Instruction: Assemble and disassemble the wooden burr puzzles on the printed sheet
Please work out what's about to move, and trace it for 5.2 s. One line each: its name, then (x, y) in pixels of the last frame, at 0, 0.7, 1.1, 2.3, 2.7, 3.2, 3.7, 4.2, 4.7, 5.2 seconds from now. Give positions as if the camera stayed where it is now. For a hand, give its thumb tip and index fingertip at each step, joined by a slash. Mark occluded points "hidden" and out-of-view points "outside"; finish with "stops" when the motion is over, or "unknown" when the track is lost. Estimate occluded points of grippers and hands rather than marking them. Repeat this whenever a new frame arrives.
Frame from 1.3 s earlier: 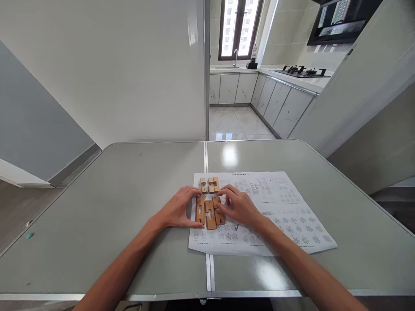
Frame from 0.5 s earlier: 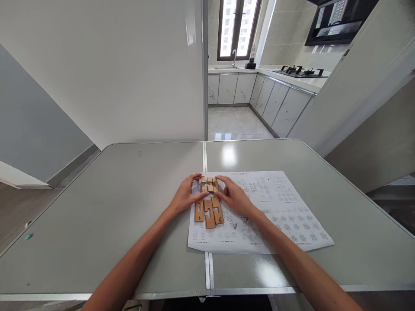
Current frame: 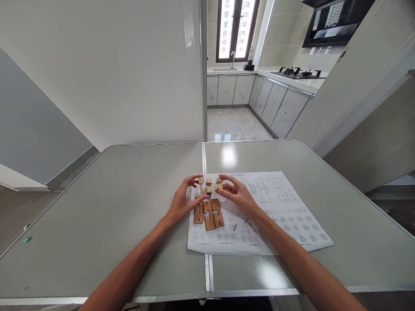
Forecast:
light wooden notched block: (201, 186) (208, 194) (208, 194) (207, 193) (209, 194) (205, 184) (208, 184) (208, 190) (209, 192) (208, 196)
light wooden notched block: (219, 184) (222, 193) (220, 205) (218, 187) (219, 184) (223, 179) (217, 182) (214, 186) (214, 188) (216, 192)
left hand: (207, 197)/(201, 177) (214, 206)/(205, 182) (209, 204)/(209, 186) (205, 198)/(211, 187) (212, 203)/(211, 188) (202, 189)/(207, 182) (205, 190)/(207, 181) (210, 197)/(209, 186) (212, 202)/(209, 191) (213, 204)/(210, 199)
right hand: (219, 191)/(218, 176) (227, 195)/(215, 185) (229, 207)/(211, 200) (221, 191)/(215, 194) (220, 190)/(217, 191) (222, 187)/(222, 185) (219, 192)/(214, 187) (217, 194)/(220, 187) (218, 196)/(217, 185) (219, 196)/(215, 191)

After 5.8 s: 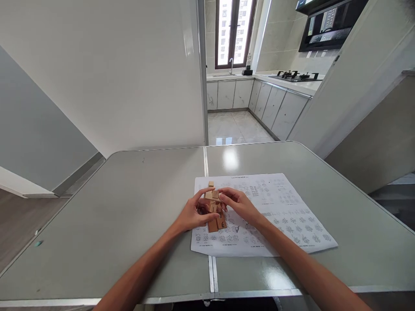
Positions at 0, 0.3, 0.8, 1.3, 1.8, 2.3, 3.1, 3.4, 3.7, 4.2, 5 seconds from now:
light wooden notched block: (213, 203) (213, 205) (204, 190) (199, 188) (208, 196) (213, 202) (211, 204) (214, 212) (216, 213) (260, 198) (276, 180)
light wooden notched block: (213, 196) (213, 199) (208, 190) (201, 186) (208, 194) (211, 199) (210, 199) (212, 211) (214, 212) (260, 198) (276, 180)
light wooden notched block: (211, 187) (211, 187) (211, 187) (211, 188) (217, 203) (218, 204) (214, 202) (216, 213) (218, 214) (261, 198) (276, 180)
left hand: (220, 216)/(214, 189) (220, 218)/(215, 193) (212, 199)/(204, 184) (206, 193)/(200, 182) (215, 210)/(207, 186) (219, 217)/(213, 191) (219, 219)/(213, 193) (221, 229)/(218, 201) (222, 231)/(221, 201) (205, 196)/(205, 190) (202, 196)/(206, 191)
right hand: (220, 196)/(215, 195) (220, 196)/(216, 195) (222, 191)/(221, 192) (210, 198)/(209, 183) (220, 202)/(212, 198) (220, 206)/(214, 199) (220, 203)/(217, 197) (222, 208)/(222, 219) (226, 209)/(228, 222) (264, 201)/(266, 203) (281, 180)/(280, 185)

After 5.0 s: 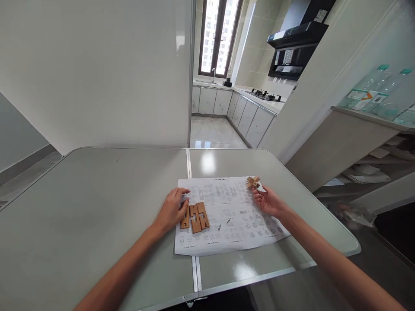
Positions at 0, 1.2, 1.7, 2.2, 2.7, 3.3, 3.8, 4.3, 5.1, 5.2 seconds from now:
brown wooden slat with closed slot: (185, 217) (184, 208) (186, 198) (192, 200) (197, 203) (198, 202) (200, 202) stops
brown wooden notched slat: (203, 216) (211, 201) (211, 199) (213, 195) (207, 200) (208, 200) (210, 203) stops
left hand: (188, 199)/(191, 194) (187, 223)/(189, 197) (191, 212)/(185, 185) (195, 215)/(189, 187) (202, 220)/(193, 188) (202, 218)/(198, 188) (202, 218)/(201, 190) (200, 222)/(200, 192) (202, 225)/(199, 193) (202, 225)/(199, 193)
right hand: (256, 183)/(256, 187) (207, 211)/(207, 187) (210, 205)/(209, 199) (215, 197)/(215, 196) (212, 196)/(208, 200) (212, 196)/(209, 200) (212, 199)/(211, 204) stops

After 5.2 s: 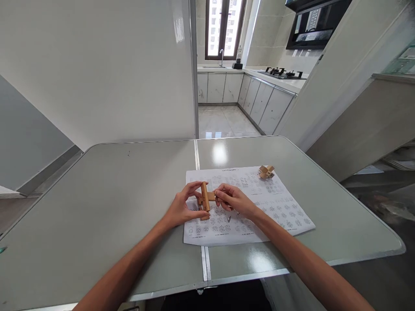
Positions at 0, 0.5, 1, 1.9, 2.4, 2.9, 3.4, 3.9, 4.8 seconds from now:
brown wooden slat with closed slot: (206, 197) (206, 198) (207, 201) (208, 201) (208, 202) (206, 201) (210, 206) (213, 211) (198, 184)
brown wooden notched slat: (211, 196) (211, 198) (210, 200) (205, 200) (205, 200) (203, 201) (208, 208) (210, 213) (195, 184)
brown wooden notched slat: (204, 211) (204, 211) (204, 211) (204, 211) (204, 211) (204, 211) (204, 211) (206, 206) (209, 199)
left hand: (209, 216)/(204, 185) (209, 218)/(205, 187) (210, 222)/(208, 190) (209, 219)/(207, 187) (210, 220)/(210, 188) (210, 221)/(208, 185) (203, 213)/(207, 200) (206, 207)/(210, 208) (190, 182)/(195, 182)
right hand: (217, 191)/(217, 197) (217, 192)/(216, 198) (216, 197)/(216, 202) (215, 195)/(212, 203) (214, 198)/(212, 207) (214, 195)/(212, 204) (216, 194)/(210, 200) (214, 197)/(211, 204) (207, 208)/(209, 186)

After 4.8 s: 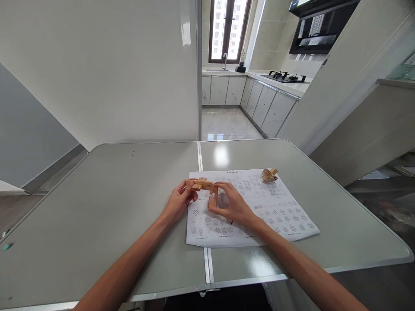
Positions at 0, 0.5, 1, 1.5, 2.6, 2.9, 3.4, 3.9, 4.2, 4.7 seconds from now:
brown wooden slat with closed slot: (202, 185) (203, 188) (204, 189) (215, 196) (211, 204) (216, 194) (244, 172) (254, 172) stops
brown wooden notched slat: (199, 185) (200, 188) (201, 187) (209, 194) (205, 203) (211, 192) (242, 171) (253, 170) stops
brown wooden notched slat: (213, 200) (213, 193) (214, 192) (210, 197) (207, 202) (213, 193) (243, 172) (252, 173) (254, 173) (256, 173)
left hand: (195, 183)/(199, 183) (197, 185)/(201, 187) (198, 186)/(202, 190) (202, 190)/(211, 201) (203, 210)/(213, 186) (202, 199)/(211, 183) (202, 192)/(207, 180) (203, 193)/(207, 182) stops
right hand: (210, 208)/(212, 187) (209, 209)/(217, 185) (210, 208)/(219, 182) (210, 208)/(215, 185) (208, 213)/(211, 197) (211, 207)/(218, 189) (235, 178)/(247, 168) (245, 175)/(257, 166) (248, 176)/(261, 166) (240, 178)/(241, 173)

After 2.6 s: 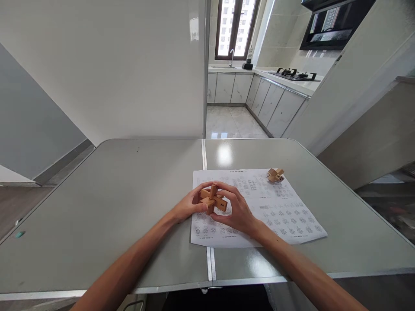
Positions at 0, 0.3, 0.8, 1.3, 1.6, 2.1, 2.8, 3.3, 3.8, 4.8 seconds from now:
brown wooden slat with closed slot: (215, 201) (221, 192) (250, 171) (259, 171) stops
brown wooden notched slat: (209, 200) (215, 190) (248, 169) (258, 169) stops
brown wooden notched slat: (212, 200) (218, 191) (248, 171) (257, 172) (259, 173) (263, 171) stops
left hand: (207, 207)/(217, 184) (206, 197)/(216, 181) (206, 190)/(212, 178) (207, 190)/(212, 179) (207, 191)/(213, 179) (207, 190)/(212, 181) (208, 188)/(211, 188) (208, 188)/(211, 188) (208, 188)/(211, 188) (201, 181)/(204, 182)
right hand: (212, 210)/(216, 194) (215, 205)/(223, 187) (240, 176)/(253, 166) (250, 174)/(263, 165) (253, 175)/(267, 165) (245, 176)/(247, 172) (229, 189)/(229, 193) (229, 188)/(229, 193) (229, 188)/(229, 193) (234, 183)/(233, 186)

